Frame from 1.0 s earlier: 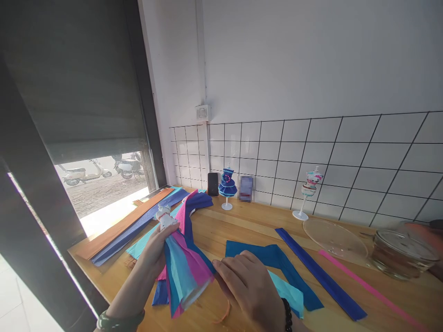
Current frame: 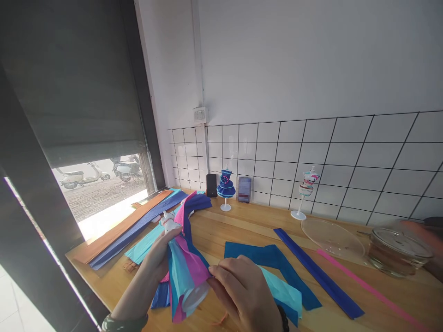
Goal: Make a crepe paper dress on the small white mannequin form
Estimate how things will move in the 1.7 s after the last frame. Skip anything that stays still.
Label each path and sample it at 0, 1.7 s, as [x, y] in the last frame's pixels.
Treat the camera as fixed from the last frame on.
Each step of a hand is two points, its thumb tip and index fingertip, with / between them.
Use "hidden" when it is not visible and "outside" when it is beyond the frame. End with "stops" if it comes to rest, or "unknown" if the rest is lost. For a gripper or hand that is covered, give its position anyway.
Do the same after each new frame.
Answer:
white mannequin with pink and teal striped skirt: [180, 255] [250, 259]
right hand: [214, 278]/[209, 271] [257, 221]/[249, 237]

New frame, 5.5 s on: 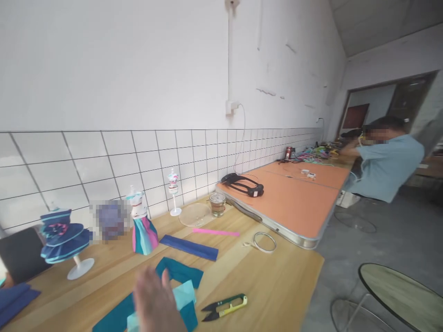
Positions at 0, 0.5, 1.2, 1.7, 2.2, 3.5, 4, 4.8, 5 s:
wide dark teal crepe paper sheet: [118, 315] [118, 315] [118, 315] [118, 315] [107, 328] outside outside outside outside
short light turquoise crepe paper piece: [179, 298] [179, 298] [179, 298] [142, 324] [156, 287] [132, 285] stops

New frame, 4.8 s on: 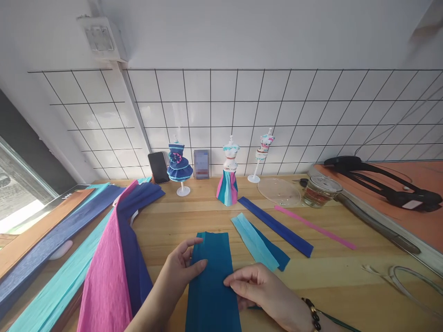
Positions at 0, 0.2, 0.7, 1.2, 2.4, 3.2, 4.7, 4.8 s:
wide dark teal crepe paper sheet: [212, 284] [203, 272] [192, 261] [192, 259] [213, 279] [216, 277] [224, 261] [225, 262]
short dark teal crepe paper piece: [248, 296] [248, 296] [238, 289] [256, 247] [235, 243] stops
left hand: [209, 258]/[203, 241] [200, 251]/[196, 239] [190, 242]/[186, 231] [190, 240]/[184, 226] [205, 259]/[199, 231] [206, 253]/[209, 247] [197, 247]/[202, 243] [199, 247]/[203, 245]
right hand: [229, 279]/[222, 287] [241, 263]/[235, 268] [251, 285]/[241, 290] [259, 246]/[255, 228] [230, 281]/[242, 281] [236, 270]/[231, 263] [247, 268]/[243, 261] [251, 268]/[245, 256]

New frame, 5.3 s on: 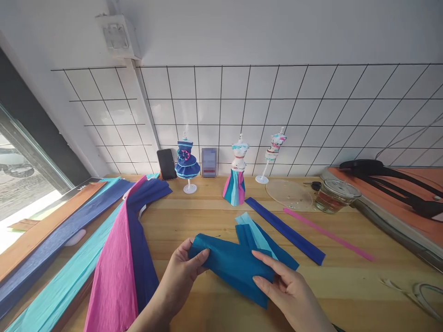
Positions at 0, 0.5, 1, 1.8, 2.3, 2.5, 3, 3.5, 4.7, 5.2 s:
wide dark teal crepe paper sheet: [234, 265] [236, 263] [236, 270] [235, 268] [236, 269] [236, 268] [233, 273] [229, 278] [223, 276] [229, 284]
left hand: [209, 248]/[209, 245] [210, 253]/[211, 256] [209, 251]/[209, 256] [209, 253]/[212, 246] [206, 245]/[211, 245] [206, 247]/[208, 247] [204, 245]/[198, 235] [200, 240]/[197, 230] [219, 258]/[229, 263] [227, 262]/[234, 269]
right hand: [258, 274]/[252, 252] [259, 273]/[252, 258] [258, 270]/[263, 285] [255, 273]/[252, 264] [257, 273]/[254, 264] [256, 275]/[252, 264] [251, 278]/[246, 268] [242, 309]/[236, 284] [242, 298]/[238, 278] [240, 291]/[241, 300]

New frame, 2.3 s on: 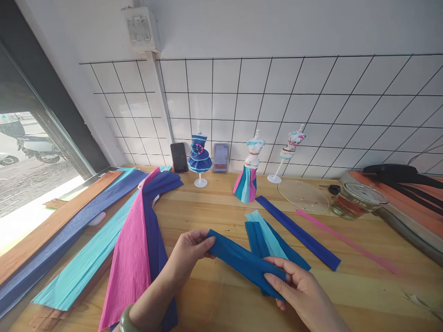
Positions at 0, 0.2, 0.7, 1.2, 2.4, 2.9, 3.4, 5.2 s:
wide dark teal crepe paper sheet: [246, 263] [245, 262] [243, 267] [239, 271] [234, 268] [239, 276] [255, 298] [212, 249]
black and yellow thread snips: hidden hidden hidden outside outside outside outside [282, 322]
left hand: [218, 237]/[222, 237] [218, 239]/[219, 239] [215, 237]/[209, 227] [212, 232]/[208, 222] [230, 250]/[239, 256] [238, 255]/[245, 263] [274, 318]/[275, 312] [219, 242]/[220, 244]
right hand: [267, 270]/[263, 261] [266, 271]/[261, 260] [262, 274]/[256, 264] [252, 301]/[245, 277] [252, 291]/[248, 272] [250, 284]/[250, 293] [257, 277]/[269, 300] [278, 302]/[269, 310]

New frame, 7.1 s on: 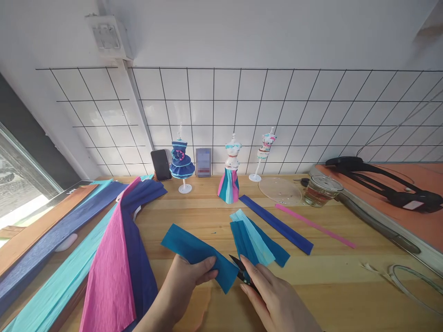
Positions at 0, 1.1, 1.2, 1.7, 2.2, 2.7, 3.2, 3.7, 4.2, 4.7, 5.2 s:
wide dark teal crepe paper sheet: [201, 255] [203, 256] [204, 256] [206, 257] [206, 258] [206, 257] [206, 257] [212, 264] [212, 266] [214, 268] [215, 268]
left hand: [217, 253]/[212, 244] [219, 256]/[213, 247] [221, 257]/[215, 246] [222, 259]/[217, 249] [223, 260]/[219, 251] [222, 258]/[217, 252] [223, 260]/[218, 249] [230, 267]/[226, 254] [230, 267]/[227, 254] [234, 271]/[230, 258] [234, 272]/[232, 261]
right hand: [247, 284]/[239, 258] [249, 285]/[240, 261] [248, 285]/[240, 260] [249, 286]/[238, 261] [248, 283]/[238, 260] [248, 283]/[236, 260] [248, 285]/[237, 259] [254, 287]/[235, 258] [256, 289]/[234, 260] [260, 297]/[234, 260] [261, 299]/[233, 260]

